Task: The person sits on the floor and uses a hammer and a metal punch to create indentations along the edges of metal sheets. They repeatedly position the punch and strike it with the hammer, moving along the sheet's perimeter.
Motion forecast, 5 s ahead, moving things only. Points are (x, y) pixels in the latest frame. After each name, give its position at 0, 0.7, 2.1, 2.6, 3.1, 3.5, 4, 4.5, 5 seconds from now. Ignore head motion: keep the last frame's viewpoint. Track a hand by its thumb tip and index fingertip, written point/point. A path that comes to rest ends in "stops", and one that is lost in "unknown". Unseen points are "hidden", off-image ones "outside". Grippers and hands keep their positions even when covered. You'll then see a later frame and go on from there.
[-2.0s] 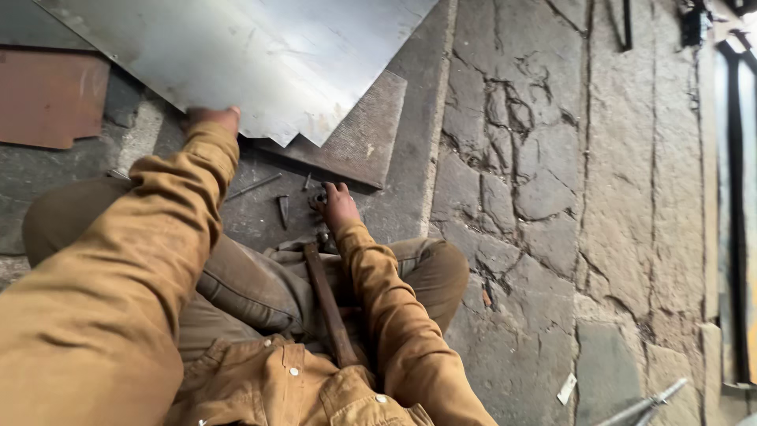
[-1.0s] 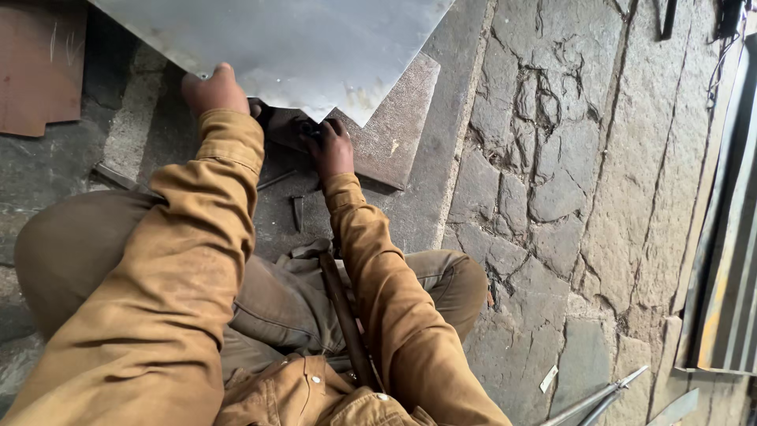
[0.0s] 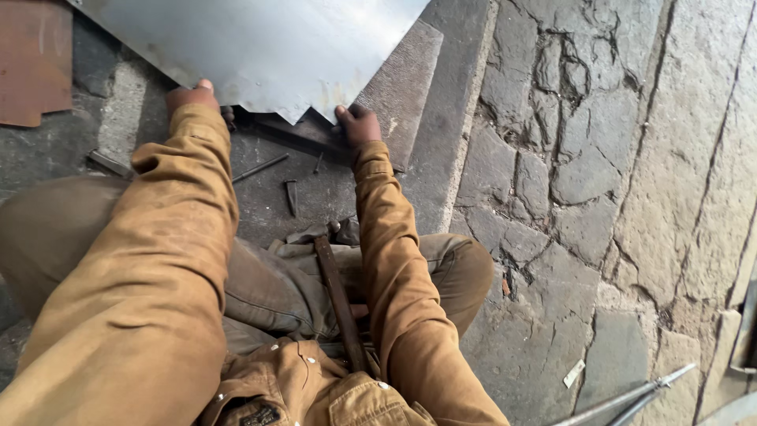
large notched silver metal sheet: (266, 45) (259, 11) (255, 38) (251, 24) (74, 27) stops
long thin metal punch: (260, 168) hidden (232, 67) (332, 66) (319, 78) (343, 51) (260, 54) (269, 57) (287, 48)
left hand: (205, 81)/(210, 101) (261, 173)/(254, 164) (215, 41)/(217, 46) (344, 61)/(348, 54) (326, 83)/(327, 67) (325, 64)/(339, 59) (266, 46)/(265, 43) (271, 42)/(269, 42) (302, 64)/(301, 63)
right hand: (338, 107)/(340, 110) (337, 107)/(344, 109) (345, 112)/(346, 115) (348, 111)/(349, 114) (343, 307)/(344, 269) (347, 282)/(342, 261) (344, 284)/(341, 262) (344, 284)/(342, 263) (343, 292)/(333, 280)

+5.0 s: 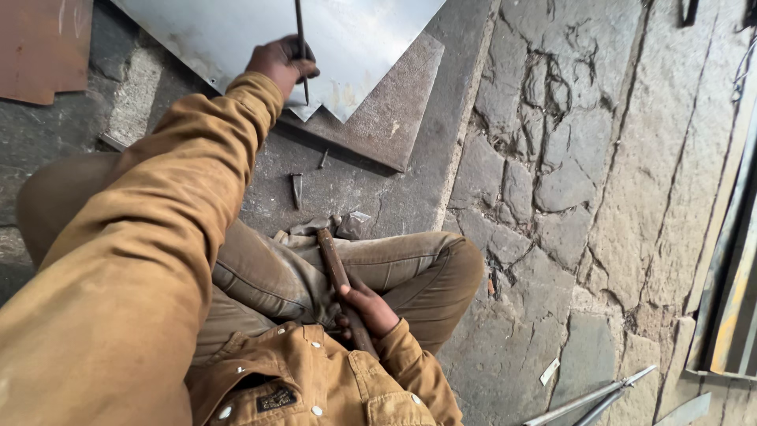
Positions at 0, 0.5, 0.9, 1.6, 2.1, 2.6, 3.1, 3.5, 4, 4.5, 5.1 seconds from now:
wooden-handled ball-peen hammer: (341, 280) (413, 170) (401, 131) (585, 88) (673, 89) outside outside (704, 115) (363, 157) (343, 140) (345, 133)
long thin metal punch: (302, 50) (328, 83) (329, 89) (319, 91) (318, 104) (318, 95) (325, 90) (321, 101) (316, 105) (295, 62) (292, 64)
left hand: (315, 66)/(314, 65) (333, 91)/(330, 86) (330, 98)/(328, 94) (322, 98)/(324, 93) (316, 104)/(321, 98) (322, 102)/(324, 95) (323, 97)/(329, 88) (323, 104)/(323, 96) (322, 111)/(321, 103) (303, 24)/(302, 41) (299, 31)/(303, 46)
right hand: (342, 288)/(330, 276) (402, 221)/(435, 182) (423, 180)/(451, 120) (513, 174)/(524, 146) (569, 151)/(557, 145) (508, 144)/(523, 152) (527, 148)/(509, 155) (508, 184)/(506, 173) (364, 204)/(381, 160) (343, 195)/(357, 152) (342, 192)/(359, 151)

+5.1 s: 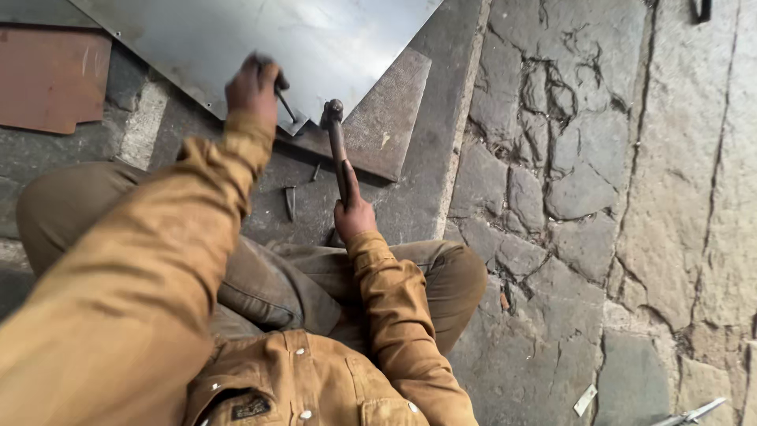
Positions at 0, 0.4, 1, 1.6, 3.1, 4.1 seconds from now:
wooden-handled ball-peen hammer: (338, 151) (338, 155) (336, 152) (338, 149) (300, 127) (315, 144)
long thin metal punch: (278, 92) (301, 96) (273, 210) (240, 236) hidden hidden
small nail-like metal pin: (316, 173) (316, 173) (304, 146) (292, 117) (268, 234) (268, 234)
left hand: (286, 67)/(291, 79) (311, 78)/(307, 87) (302, 177)/(295, 171) (288, 110)/(284, 103) (266, 139)/(272, 113) (280, 149)/(274, 111)
right hand: (342, 207)/(353, 166) (339, 207)/(348, 165) (335, 205)/(347, 164) (336, 205)/(348, 163) (334, 192)/(341, 144) (344, 180)/(356, 139)

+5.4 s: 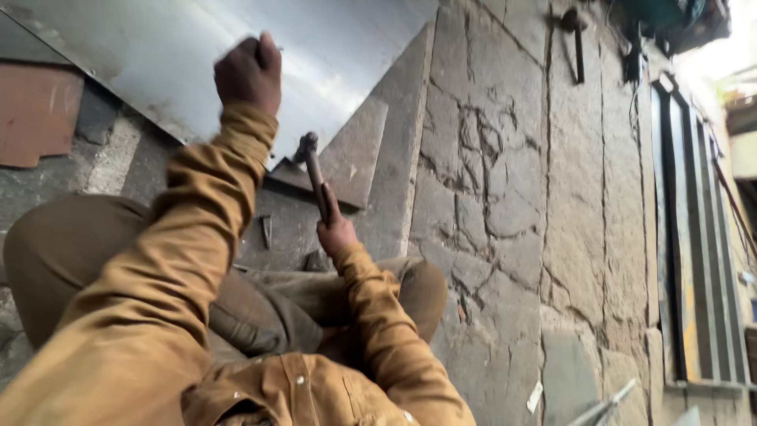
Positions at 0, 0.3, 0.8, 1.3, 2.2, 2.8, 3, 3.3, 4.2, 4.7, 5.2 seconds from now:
large notched silver metal sheet: (248, 59) (248, 59) (249, 5) (327, 75) outside (294, 41) (308, 59) (313, 81) (308, 41) stops
wooden-handled ball-peen hammer: (316, 180) (334, 204) (319, 276) (321, 289) (321, 289) (305, 271) (303, 264) (313, 258) (357, 227) (354, 130) (311, 124)
short tapered steel punch: (266, 231) (266, 231) (266, 231) (266, 231) (266, 231) (266, 231) (266, 231) (266, 231) (267, 117) (277, 109) (277, 109)
left hand: (280, 72)/(274, 98) (274, 191)/(251, 180) (199, 110)/(193, 122) (310, 191)/(299, 180) (325, 129)/(317, 123) (234, 127)/(211, 131) (233, 122)/(213, 122) (218, 111)/(206, 115) (276, 122)/(271, 115) (286, 119)/(283, 109) (285, 119)/(282, 110)
right hand: (320, 227)/(327, 187) (323, 236)/(343, 204) (322, 277)/(333, 260) (373, 199)/(377, 189) outside (308, 302)/(315, 265) (300, 313)/(311, 258) (313, 288)/(332, 237) (315, 224)/(321, 221) (339, 190)/(369, 163) (320, 180)/(336, 141)

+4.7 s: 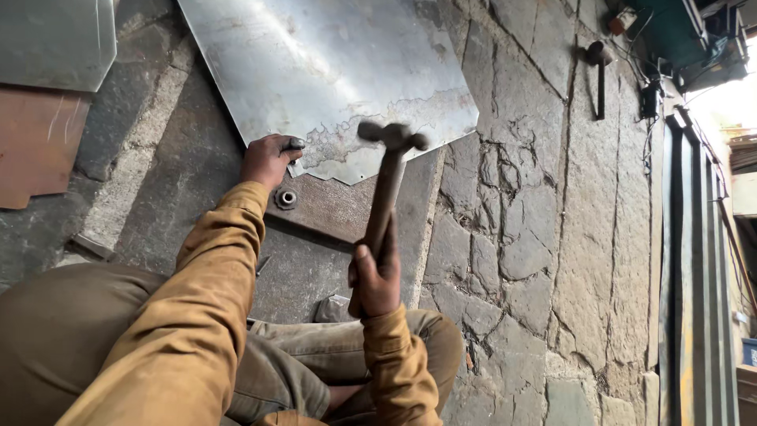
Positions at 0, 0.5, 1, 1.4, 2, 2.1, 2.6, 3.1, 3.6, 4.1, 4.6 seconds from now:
wooden-handled ball-peen hammer: (384, 195) (334, 180) (339, 175) (388, 212) (403, 254) (406, 258) (389, 193) (329, 197) (321, 187) (318, 205) (309, 320)
short tapered steel punch: (292, 146) (292, 146) (290, 154) (312, 196) (307, 246) stops
short dark bolt-like punch: hidden hidden hidden (208, 216) (236, 154) (241, 144) (289, 149) (279, 136) (293, 127) hidden hidden
left hand: (300, 150)/(297, 139) (300, 154)/(296, 143) (298, 157)/(293, 148) (307, 197)/(301, 183) (233, 177)/(218, 167) (258, 156)/(251, 146) (299, 155)/(293, 145) (291, 140)/(287, 136) (300, 132)/(293, 125) (266, 185)/(246, 176) (273, 161)/(252, 158)
right hand: (360, 249)/(392, 215) (337, 228)/(356, 187) (334, 221)/(353, 182) (354, 247)/(373, 229) (358, 252)/(364, 248) (358, 254)/(364, 250) (369, 253)/(402, 216) (330, 249)/(347, 212) (323, 234)/(336, 197) (317, 251)/(331, 215) (320, 306)/(318, 291)

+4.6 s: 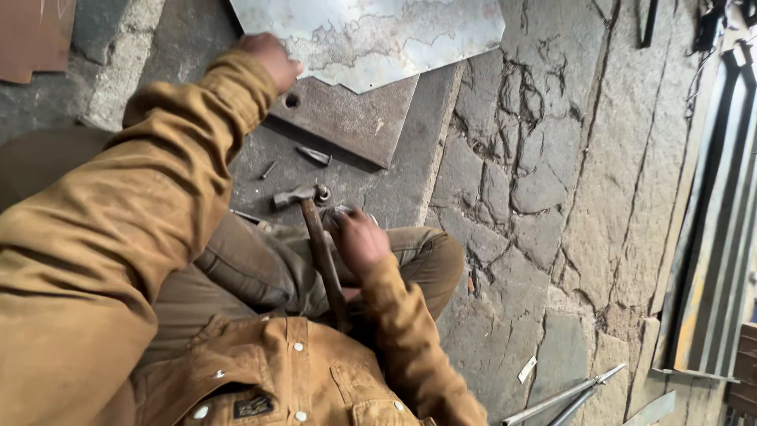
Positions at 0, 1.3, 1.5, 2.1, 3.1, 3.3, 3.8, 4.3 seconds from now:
large notched silver metal sheet: (367, 33) outside outside outside outside outside outside outside
wooden-handled ball-peen hammer: (321, 248) (321, 248) (321, 248) (321, 248) (352, 117) (364, 86) (355, 85) (361, 80)
left hand: (283, 63)/(259, 59) (280, 9)/(284, 21) (281, 6)/(284, 20) (282, 43)/(272, 50) (291, 52)/(265, 47) (291, 56)/(267, 51) (297, 60)/(277, 58) (295, 56)/(274, 61)
right hand: (323, 228)/(321, 213) (310, 69)/(309, 65) (312, 62)/(309, 68) (318, 163)/(321, 152) (345, 159)/(368, 128) (352, 139)/(378, 99) (361, 133)/(371, 88) (369, 134)/(380, 89)

